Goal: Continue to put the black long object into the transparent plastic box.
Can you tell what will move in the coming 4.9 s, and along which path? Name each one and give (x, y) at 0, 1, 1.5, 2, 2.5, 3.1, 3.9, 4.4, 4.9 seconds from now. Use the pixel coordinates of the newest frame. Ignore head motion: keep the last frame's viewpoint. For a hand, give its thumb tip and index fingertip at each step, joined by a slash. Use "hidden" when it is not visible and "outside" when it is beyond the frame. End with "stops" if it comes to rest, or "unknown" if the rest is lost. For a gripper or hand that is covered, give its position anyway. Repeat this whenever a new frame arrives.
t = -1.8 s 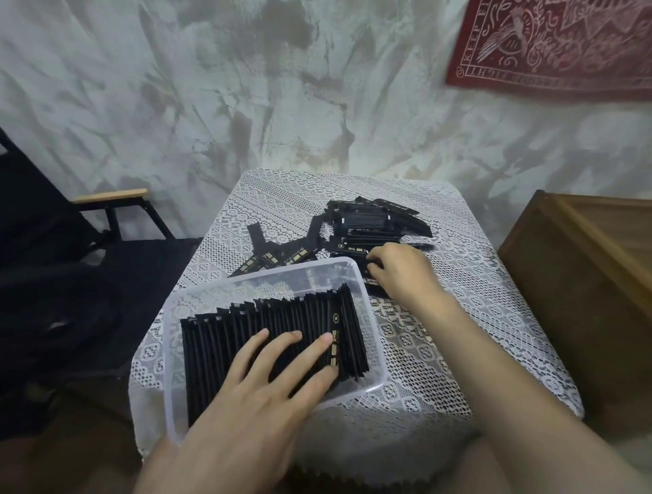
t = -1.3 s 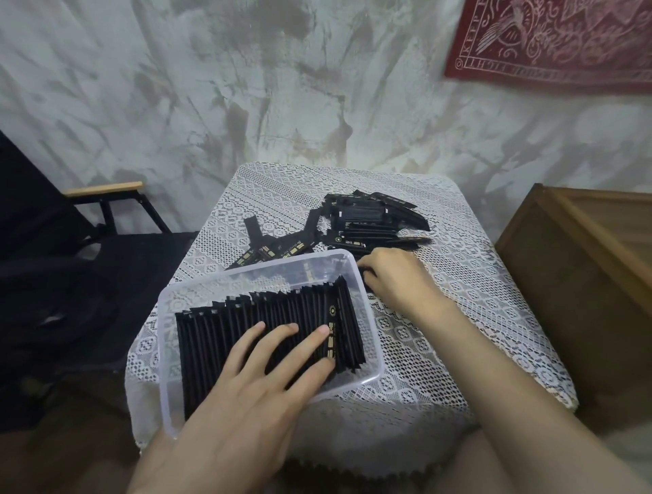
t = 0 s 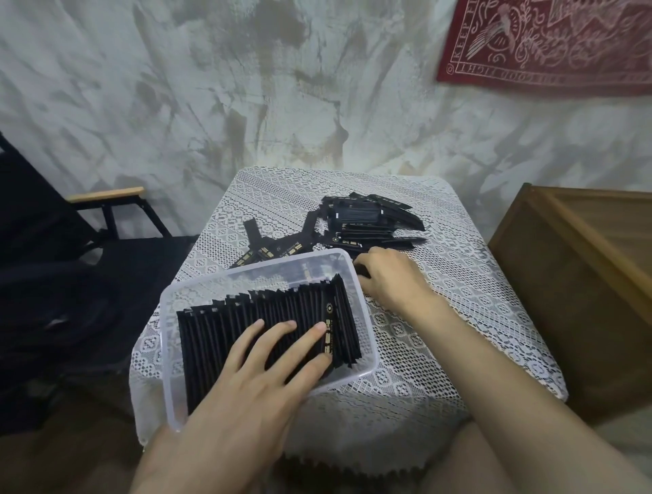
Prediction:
bunch of long black packets: (367, 271) (340, 313) (339, 315) (339, 319) stops
bunch of long black packets: (364, 263) (364, 263) (364, 263) (364, 263) (364, 263) (357, 255) (375, 289) (374, 294) (371, 290)
left hand: (287, 416)/(319, 362) (292, 406)/(319, 356) (290, 409)/(325, 343) (288, 405)/(321, 343) (295, 396)/(322, 343) (288, 410)/(323, 343) (292, 401)/(322, 339) (294, 392)/(318, 341) (296, 390)/(319, 340)
right hand: (356, 270)/(359, 268) (319, 315)/(337, 303) (340, 314)/(345, 321) (343, 322)/(337, 315) (350, 290)/(337, 282) (344, 266)/(353, 243) (380, 293)/(370, 288) (356, 305)/(365, 293) (362, 296)/(368, 290)

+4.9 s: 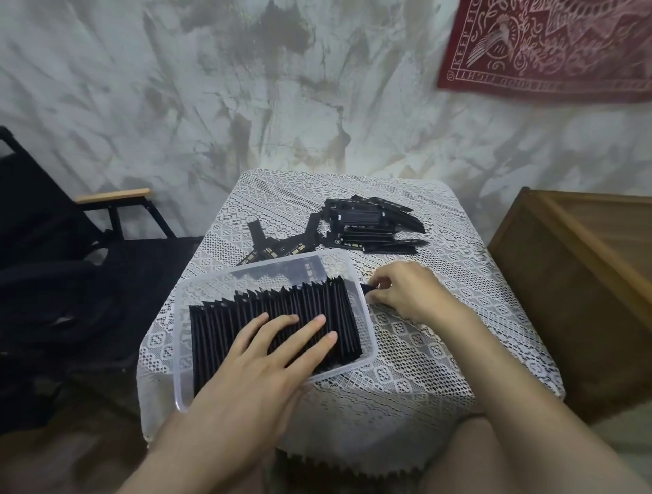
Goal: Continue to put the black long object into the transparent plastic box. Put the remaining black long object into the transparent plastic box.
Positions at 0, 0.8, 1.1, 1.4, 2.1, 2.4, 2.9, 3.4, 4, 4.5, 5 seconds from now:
transparent plastic box: (273, 325) (273, 326) (273, 326) (273, 326) (273, 325) (272, 325) (273, 325) (273, 325) (276, 323) (299, 321) (324, 320)
bunch of long black packets: (373, 289) (352, 287) (343, 305) (343, 308) (343, 309) (341, 310) (339, 310) (346, 315) (391, 320) stops
left hand: (299, 384)/(322, 337) (298, 388)/(323, 335) (300, 388)/(322, 335) (302, 386)/(321, 337) (302, 381)/(320, 337) (299, 385)/(321, 338) (302, 382)/(319, 338) (300, 383)/(323, 340) (306, 377)/(332, 335) (318, 377)/(310, 316) (267, 325)/(241, 269)
right hand: (363, 296)/(370, 290) (345, 278)/(358, 283) (337, 296)/(346, 282) (332, 299)/(343, 279) (347, 299)/(354, 301) (347, 297)/(354, 303) (345, 301)/(348, 306) (347, 294)/(354, 300) (349, 309)/(344, 277) (375, 315)/(373, 292) (392, 324)/(394, 277)

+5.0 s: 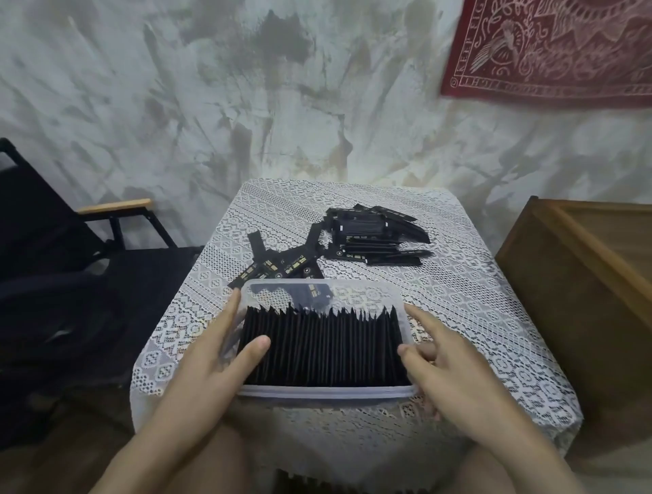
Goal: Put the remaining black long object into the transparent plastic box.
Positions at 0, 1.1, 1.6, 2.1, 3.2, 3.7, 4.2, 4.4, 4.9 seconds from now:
bunch of long black packets: (336, 255) (328, 259) (358, 267) (356, 272) (331, 273) (287, 308) (275, 343) (274, 342) (262, 342)
left hand: (263, 350)/(237, 286) (278, 381)/(246, 296) (280, 379)/(251, 296) (280, 377)/(251, 296) (281, 380)/(247, 295) (281, 378)/(244, 295) (280, 382)/(241, 295) (281, 383)/(242, 296) (280, 384)/(250, 305)
right hand: (396, 345)/(398, 295) (325, 273)/(316, 249) (348, 277)/(352, 248) (352, 283)/(360, 276) (316, 271)/(328, 266) (268, 291)/(272, 288) (256, 326)/(275, 323) (258, 327)/(275, 334) (264, 328)/(273, 328)

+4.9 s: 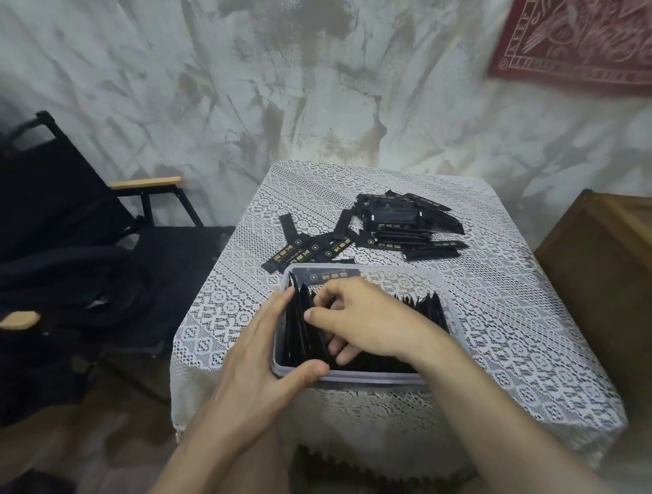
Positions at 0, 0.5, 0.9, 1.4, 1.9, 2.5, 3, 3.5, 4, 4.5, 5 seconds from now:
bunch of long black packets: (303, 323) (298, 322) (292, 320) (295, 318) (299, 308) stops
bunch of long black packets with gold print: (328, 268) (328, 268) (328, 268) (328, 268) (328, 268) (332, 264) (329, 252) (347, 259) (345, 262) (326, 306) (320, 314)
left hand: (324, 365)/(292, 285) (320, 364)/(296, 304) (319, 366)/(306, 313) (317, 359)/(310, 315) (318, 356)/(316, 323) (320, 350)/(317, 321) (320, 348)/(317, 319) (319, 347)/(316, 319) (320, 353)/(316, 321) (325, 358)/(316, 318) (322, 356)/(316, 303)
right hand: (304, 309)/(312, 310) (303, 293)/(311, 302) (298, 300)/(295, 273) (305, 288)/(297, 275) (333, 235)/(328, 237) (329, 275)/(331, 263) (336, 255)/(334, 244) (339, 266)/(337, 251) (325, 257)/(338, 264) (308, 294)/(327, 297) (320, 303)/(326, 309)

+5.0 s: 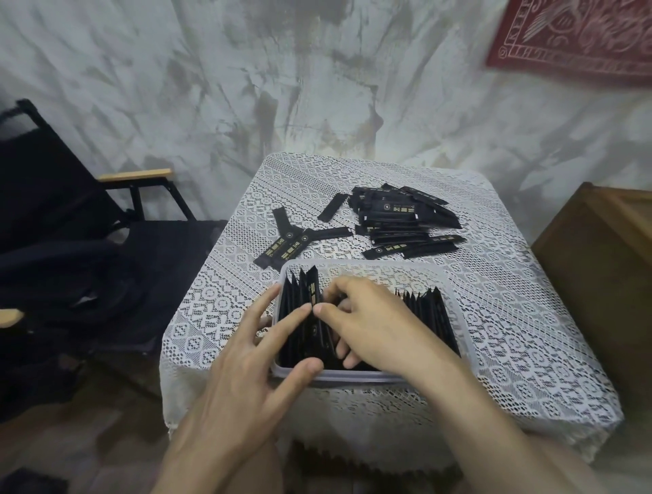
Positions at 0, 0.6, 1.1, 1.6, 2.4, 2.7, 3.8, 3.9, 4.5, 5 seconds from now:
bunch of long black packets: (407, 247) (407, 247) (407, 247) (407, 247) (395, 244) (395, 236) (390, 252) (389, 247) (356, 218) (329, 312)
left hand: (316, 356)/(310, 300) (314, 359)/(307, 303) (312, 355)/(304, 309) (332, 382)/(315, 311) (338, 378)/(318, 328) (338, 378)/(319, 328) (337, 376)/(320, 329) (337, 377)/(320, 329) (340, 371)/(319, 330) (341, 373)/(321, 322)
right hand: (314, 300)/(321, 306) (313, 296)/(322, 312) (311, 291)/(308, 273) (317, 296)/(309, 272) (392, 254)/(389, 223) (392, 238)/(388, 224) (389, 261)/(389, 249) (388, 253)/(385, 241) (358, 224)/(353, 213) (314, 304)/(335, 289)

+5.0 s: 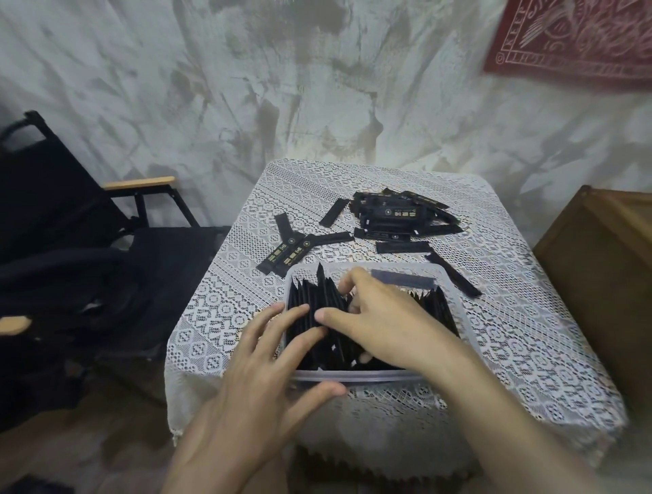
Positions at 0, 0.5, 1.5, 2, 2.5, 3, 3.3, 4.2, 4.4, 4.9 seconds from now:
bunch of long black packets: (403, 279) (403, 279) (403, 279) (403, 279) (403, 279) (403, 279) (414, 270) (431, 245) (414, 245) (401, 229)
left hand: (343, 378)/(323, 327) (339, 376)/(324, 319) (339, 374)/(324, 322) (337, 379)/(323, 326) (351, 376)/(340, 337) (355, 375)/(341, 340) (355, 376)/(344, 336) (357, 367)/(341, 333) (357, 370)/(343, 331) (362, 356)/(347, 317)
right hand: (316, 309)/(337, 294) (335, 313)/(335, 294) (321, 294)/(314, 275) (337, 314)/(331, 270) (349, 304)/(333, 277) (403, 258)/(399, 255) (398, 287)/(405, 275) (417, 259)/(423, 252) (402, 260)/(403, 248) (392, 245)/(394, 237)

